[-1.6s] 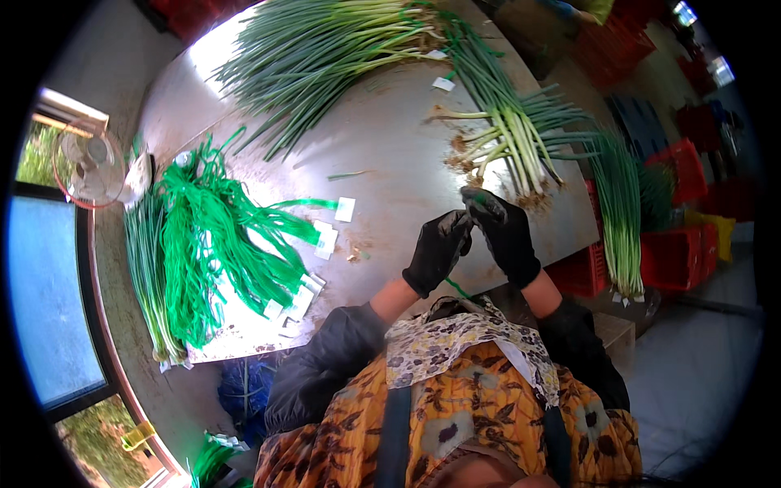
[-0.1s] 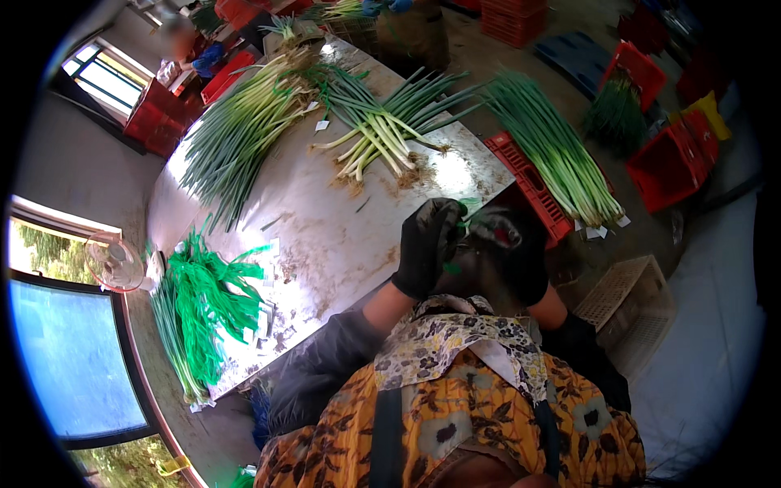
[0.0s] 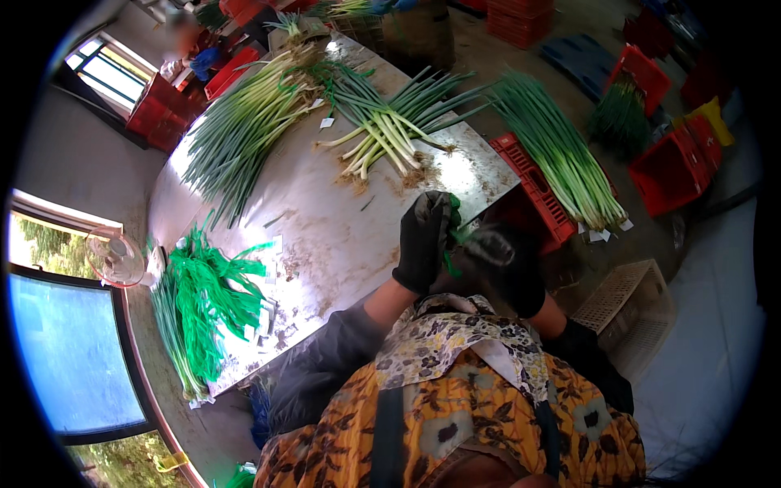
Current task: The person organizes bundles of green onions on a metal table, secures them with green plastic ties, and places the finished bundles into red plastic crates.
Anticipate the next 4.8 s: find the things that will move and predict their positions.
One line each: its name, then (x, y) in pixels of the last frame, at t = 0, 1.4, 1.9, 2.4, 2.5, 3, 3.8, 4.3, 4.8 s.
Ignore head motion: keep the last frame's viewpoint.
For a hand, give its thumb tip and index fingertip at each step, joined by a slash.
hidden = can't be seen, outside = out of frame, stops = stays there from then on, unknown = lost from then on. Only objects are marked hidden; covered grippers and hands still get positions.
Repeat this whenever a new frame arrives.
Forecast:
green mesh sleeve with white tag: (456, 228) (457, 231) (466, 245) (499, 252) (510, 250) (520, 221) (505, 236) (490, 240) (470, 230)
left hand: (448, 205)/(453, 212) (429, 231)/(435, 232) (447, 216)/(452, 223) (486, 236)/(486, 239) (490, 247)/(491, 246) (511, 233)/(509, 227) (475, 220)/(482, 205) (452, 191)/(459, 196) (429, 184)/(432, 178)
right hand: (472, 260)/(473, 243) (487, 236)/(484, 233) (497, 238)/(490, 238) (535, 236)/(532, 228) (541, 237)/(538, 230) (522, 233)/(516, 220) (520, 249)/(523, 240) (516, 251)/(511, 244) (499, 233)/(493, 229)

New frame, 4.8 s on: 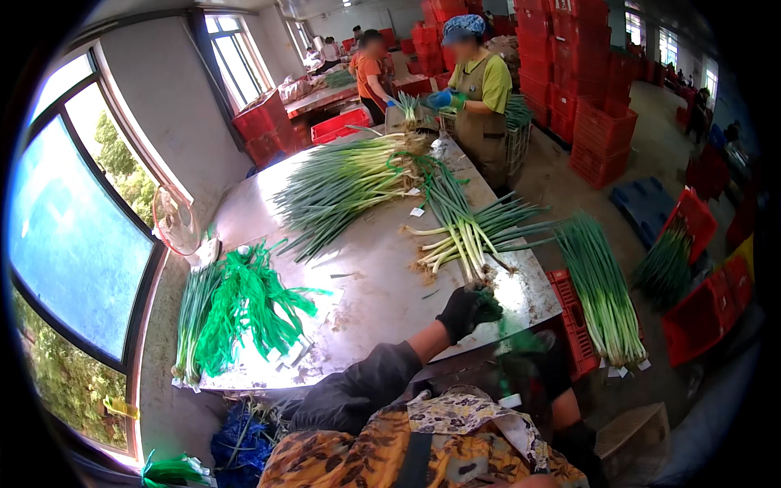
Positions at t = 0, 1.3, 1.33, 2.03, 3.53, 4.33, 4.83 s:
green mesh sleeve with white tag: (510, 338) (453, 320) (449, 323) (501, 304) (469, 307) (475, 362) (490, 394)
bunch of green onions: (459, 220) (459, 220) (459, 220) (459, 220) (365, 310) (402, 362) (435, 394)
left hand: (491, 292)/(495, 288) (462, 291)/(470, 292) (467, 299)/(475, 300) (484, 319)/(489, 318) (445, 266)/(448, 270) (454, 344)/(461, 349) (488, 361)/(489, 368)
right hand: (532, 346)/(528, 342) (431, 324)/(414, 323) (423, 326)/(409, 324) (497, 281)/(498, 279) (456, 317)/(454, 305) (541, 401)/(545, 391) (553, 432)/(574, 425)

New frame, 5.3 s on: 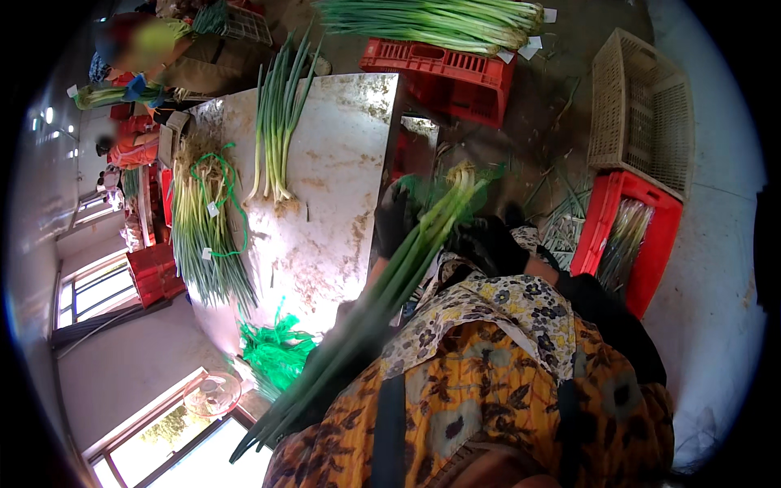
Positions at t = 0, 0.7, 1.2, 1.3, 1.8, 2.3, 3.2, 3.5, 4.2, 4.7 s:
green mesh sleeve with white tag: (445, 201) (409, 177) (106, 278) (119, 248) (175, 156) outside outside hidden hidden hidden
bunch of green onions: (384, 293) (414, 167) (179, 174) (179, 160) (213, 139) outside outside outside hidden hidden
netted green onion bundle: hidden hidden hidden (364, 60) (364, 60) (364, 60) (364, 60) (374, 66) (397, 81) (411, 91)
left hand: (408, 194)/(411, 186) (374, 175)/(376, 166) (90, 262)/(80, 242) (96, 248)/(89, 233) (123, 212)/(119, 195) (381, 179)/(391, 169) (466, 122)/(457, 122) (468, 128)/(462, 130) (469, 124)/(468, 126) (481, 144)/(484, 140)
right hand: (463, 239)/(459, 230) (443, 176)/(451, 187) unknown

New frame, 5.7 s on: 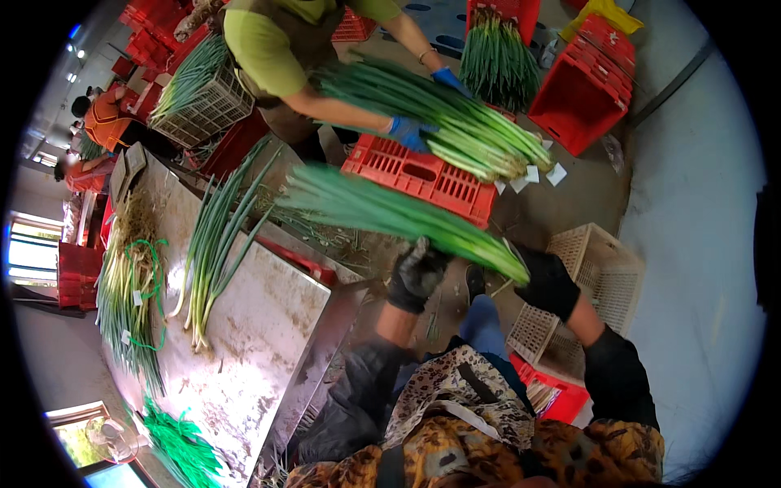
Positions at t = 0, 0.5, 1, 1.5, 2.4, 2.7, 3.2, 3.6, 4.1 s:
netted green onion bundle: (409, 221) (435, 130) (423, 174) (447, 185) (463, 150) (463, 150) hidden hidden hidden
stack of netted green onion bundles: (439, 120) (439, 120) (439, 120) (422, 132) (436, 100) (431, 118) (444, 119) (440, 135) (462, 129)
left hand: (413, 243)/(432, 228) (408, 148)/(414, 145) (389, 170)/(392, 164) (391, 168)/(393, 165) (477, 129)/(482, 104) (457, 119)/(458, 108) (457, 130)/(458, 133) (452, 130)/(450, 140) (466, 121)/(474, 135)
right hand: (516, 283)/(511, 242) (476, 161)/(463, 132) (518, 155)/(514, 135) (529, 126)/(521, 128) (445, 171)/(439, 170) (445, 169)/(445, 167) (451, 161)/(449, 158) (434, 195)/(433, 191) (444, 174)/(450, 173)

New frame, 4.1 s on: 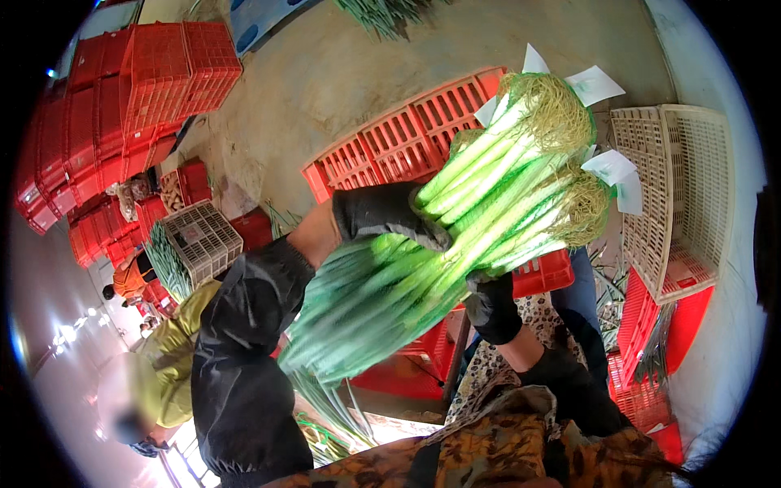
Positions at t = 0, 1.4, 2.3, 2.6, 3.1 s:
stack of netted green onion bundles: (445, 244) outside outside (389, 469) (422, 458)
left hand: (443, 251)/(469, 216) outside (383, 469)/(403, 467) (380, 450)/(401, 446) (437, 465)/(423, 436)
right hand: (469, 277)/(474, 257) outside (399, 462)/(402, 465) (409, 444)/(408, 448) (463, 429)/(465, 426)

